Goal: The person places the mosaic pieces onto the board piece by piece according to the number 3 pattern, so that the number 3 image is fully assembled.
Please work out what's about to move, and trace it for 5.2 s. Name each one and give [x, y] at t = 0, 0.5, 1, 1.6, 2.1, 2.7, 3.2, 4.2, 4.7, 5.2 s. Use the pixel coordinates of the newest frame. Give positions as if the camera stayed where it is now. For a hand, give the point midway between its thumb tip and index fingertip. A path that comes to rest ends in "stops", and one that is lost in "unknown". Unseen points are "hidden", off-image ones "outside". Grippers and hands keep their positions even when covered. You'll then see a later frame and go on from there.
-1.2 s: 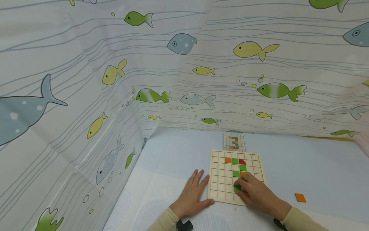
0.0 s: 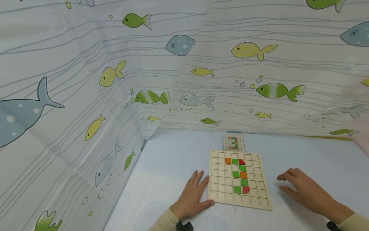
orange square tile: [300, 197] [300, 197] [300, 197] [298, 198] [296, 196] [290, 189] [268, 181] [236, 184] [229, 188] [230, 188]
right hand: [277, 187] [300, 197] [300, 202] [295, 202] [291, 201] [290, 192] [266, 184] [233, 187] [226, 189] [227, 191]

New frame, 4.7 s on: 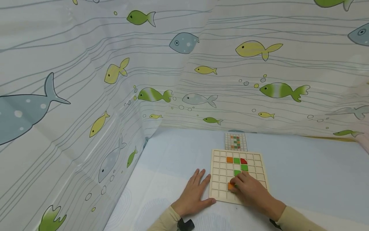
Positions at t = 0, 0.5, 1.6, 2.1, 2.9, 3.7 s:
right hand: [228, 188] [228, 189] [240, 184] [249, 192] [245, 191] [242, 192]

